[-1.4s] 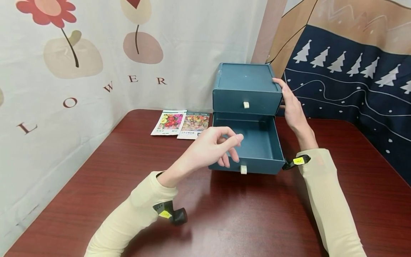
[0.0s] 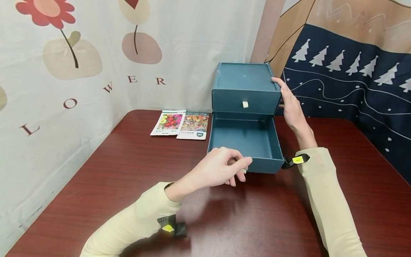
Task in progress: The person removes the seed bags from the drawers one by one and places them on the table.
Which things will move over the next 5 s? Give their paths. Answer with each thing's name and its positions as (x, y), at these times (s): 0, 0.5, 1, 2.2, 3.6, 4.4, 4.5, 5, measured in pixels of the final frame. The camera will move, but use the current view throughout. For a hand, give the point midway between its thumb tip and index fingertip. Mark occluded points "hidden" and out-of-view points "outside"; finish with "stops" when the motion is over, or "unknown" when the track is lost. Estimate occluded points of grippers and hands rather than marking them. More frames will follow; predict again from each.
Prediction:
teal drawer with cream pull tab: (245, 146) (245, 146) (245, 146) (246, 144) (246, 138) (245, 135) stops
left hand: (244, 168) (241, 175) (239, 181) (241, 174) (242, 164) (240, 157) (240, 156) (241, 153)

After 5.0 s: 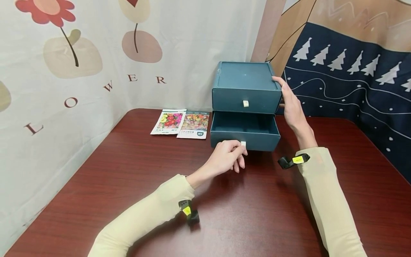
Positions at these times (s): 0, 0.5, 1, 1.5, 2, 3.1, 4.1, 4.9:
teal drawer with cream pull tab: (245, 132) (245, 130) (245, 129) (244, 126) (244, 125) (245, 122) stops
left hand: (241, 152) (241, 148) (240, 143) (240, 139) (240, 137) (239, 131) (240, 129) (234, 125)

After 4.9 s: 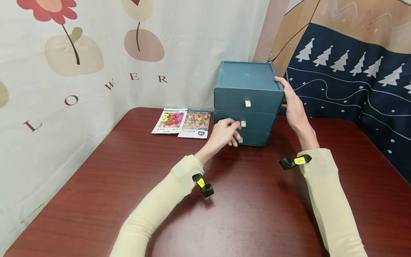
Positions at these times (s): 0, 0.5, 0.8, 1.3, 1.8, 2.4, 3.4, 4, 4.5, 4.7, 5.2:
left hand: (236, 125) (231, 130) (230, 134) (232, 139) (236, 141) (238, 143) (237, 146) (237, 149) (237, 151) (237, 152) (237, 157)

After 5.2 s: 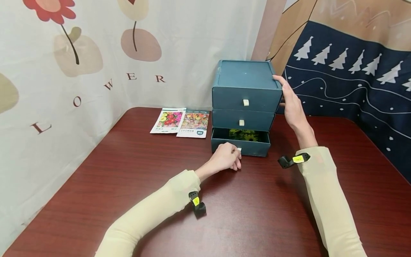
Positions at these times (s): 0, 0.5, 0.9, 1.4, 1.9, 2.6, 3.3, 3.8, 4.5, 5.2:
teal drawer with cream pull tab: (241, 143) (241, 145) (241, 147) (242, 149) (242, 152) (241, 153) (243, 155) (243, 157) stops
left hand: (235, 156) (236, 161) (236, 165) (236, 169) (236, 174) (236, 177) (237, 181) (237, 185) (238, 189) (237, 192)

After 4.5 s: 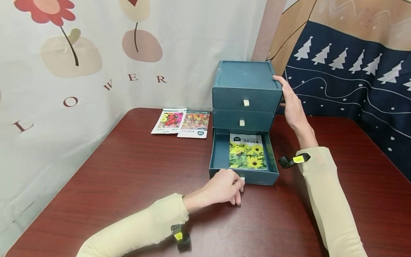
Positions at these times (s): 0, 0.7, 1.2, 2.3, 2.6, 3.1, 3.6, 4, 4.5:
left hand: (238, 189) (237, 192) (238, 188) (236, 147) (235, 142) (235, 140) (233, 142) (232, 142) (233, 147)

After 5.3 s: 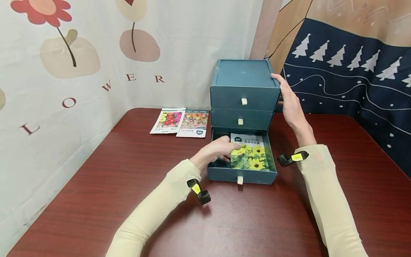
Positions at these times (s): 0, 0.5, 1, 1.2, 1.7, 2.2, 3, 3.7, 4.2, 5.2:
sunflower seed packet: (249, 153) (248, 152) (249, 151) (249, 150) (249, 146) (247, 147) (244, 154) (236, 154) (232, 150) (217, 139)
left hand: (231, 147) (231, 151) (230, 148) (231, 149) (227, 140) (228, 140) (225, 144) (216, 144) (211, 143) (196, 136)

